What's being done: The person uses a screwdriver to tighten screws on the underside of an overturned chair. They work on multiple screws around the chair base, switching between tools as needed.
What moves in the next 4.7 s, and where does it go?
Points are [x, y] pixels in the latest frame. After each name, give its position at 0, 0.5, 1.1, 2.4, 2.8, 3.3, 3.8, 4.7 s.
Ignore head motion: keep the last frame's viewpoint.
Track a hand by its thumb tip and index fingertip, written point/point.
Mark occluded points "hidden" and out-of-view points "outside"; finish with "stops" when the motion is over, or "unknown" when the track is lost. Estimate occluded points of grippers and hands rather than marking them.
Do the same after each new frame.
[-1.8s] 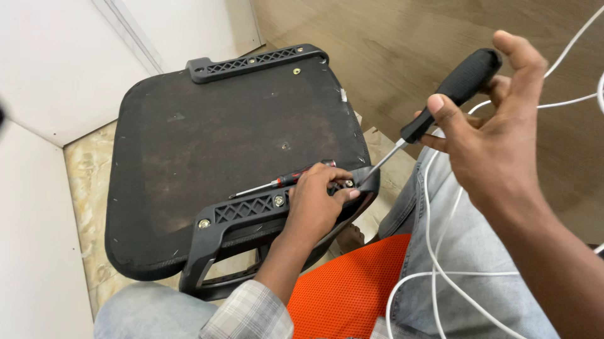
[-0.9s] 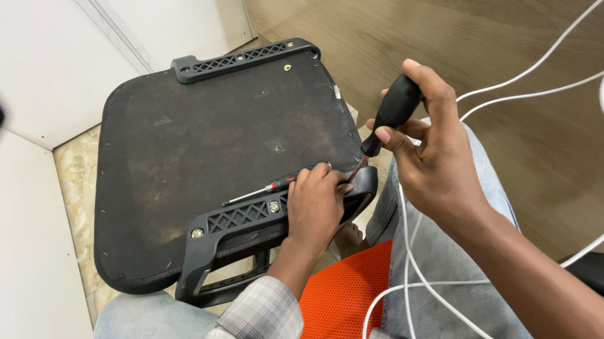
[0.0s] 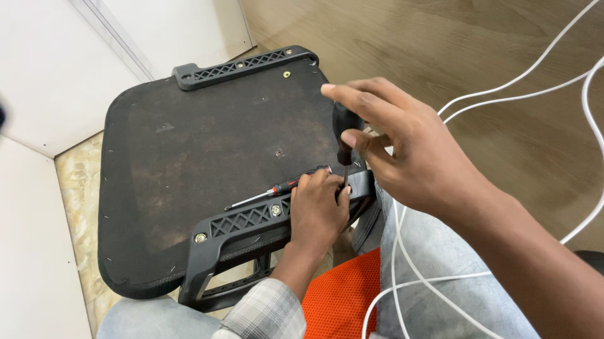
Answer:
black-handled screwdriver: [345, 134] [351, 132] [358, 131] [349, 141] [352, 140] [351, 137] [363, 136] [356, 133]
right hand: [345, 138]/[325, 88] [345, 139]/[328, 74] [350, 144]/[341, 69] [341, 155]/[325, 85] [360, 151]/[327, 92] [344, 154]/[332, 93] [380, 143]/[342, 101] [369, 142]/[338, 98]

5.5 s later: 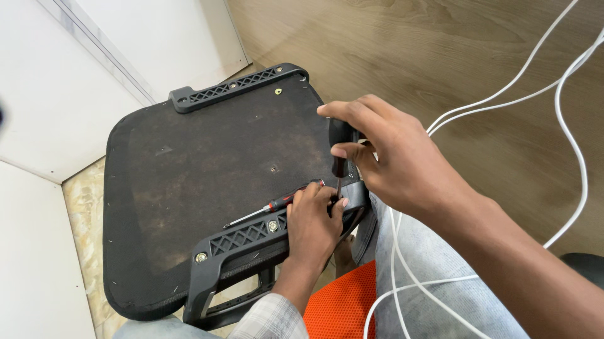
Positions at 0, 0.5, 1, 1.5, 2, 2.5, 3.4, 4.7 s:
black-handled screwdriver: [340, 146] [335, 149] [326, 159] [338, 151] [341, 153] [332, 153] [322, 155] [333, 152]
right hand: [353, 147]/[320, 110] [337, 159]/[312, 118] [328, 168]/[292, 123] [329, 165]/[323, 116] [336, 164]/[316, 104] [324, 166]/[314, 117] [317, 174]/[298, 109] [322, 166]/[321, 123]

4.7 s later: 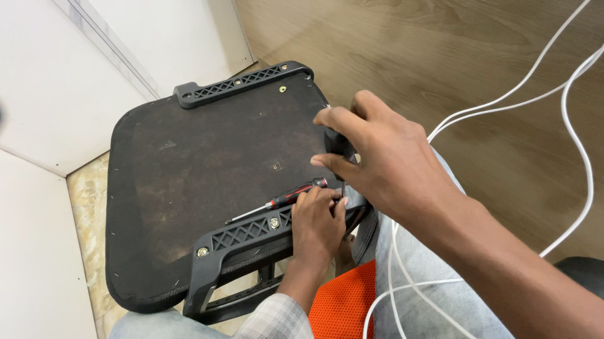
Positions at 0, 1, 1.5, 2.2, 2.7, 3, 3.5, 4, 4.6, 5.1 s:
black-handled screwdriver: [338, 151] [352, 148] [328, 150] [346, 164] [340, 180] [334, 169] [360, 155] [352, 155] [343, 145] [342, 144]
left hand: [345, 201]/[340, 197] [347, 205]/[341, 202] [346, 204]/[339, 198] [374, 152]/[364, 145] [360, 164]/[362, 167] [358, 176]/[357, 169] [353, 202]/[345, 196] [350, 202]/[343, 201] [346, 199]/[340, 195] [346, 201]/[336, 200]
right hand: [327, 164]/[327, 121] [342, 155]/[338, 112] [320, 160]/[322, 122] [300, 101]/[295, 136] [285, 120]/[290, 155] [336, 189]/[308, 148] [352, 164]/[354, 111] [343, 162]/[341, 115] [339, 145]/[322, 107] [327, 156]/[328, 109]

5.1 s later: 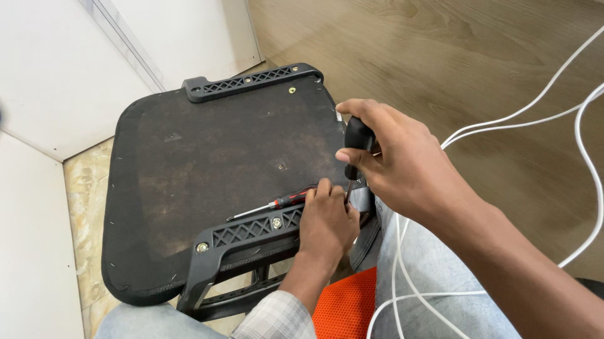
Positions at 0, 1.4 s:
black-handled screwdriver: [357, 148] [339, 166]
left hand: [352, 206]/[342, 205] [355, 199]/[344, 187]
right hand: [341, 160]/[345, 112] [347, 176]/[318, 144]

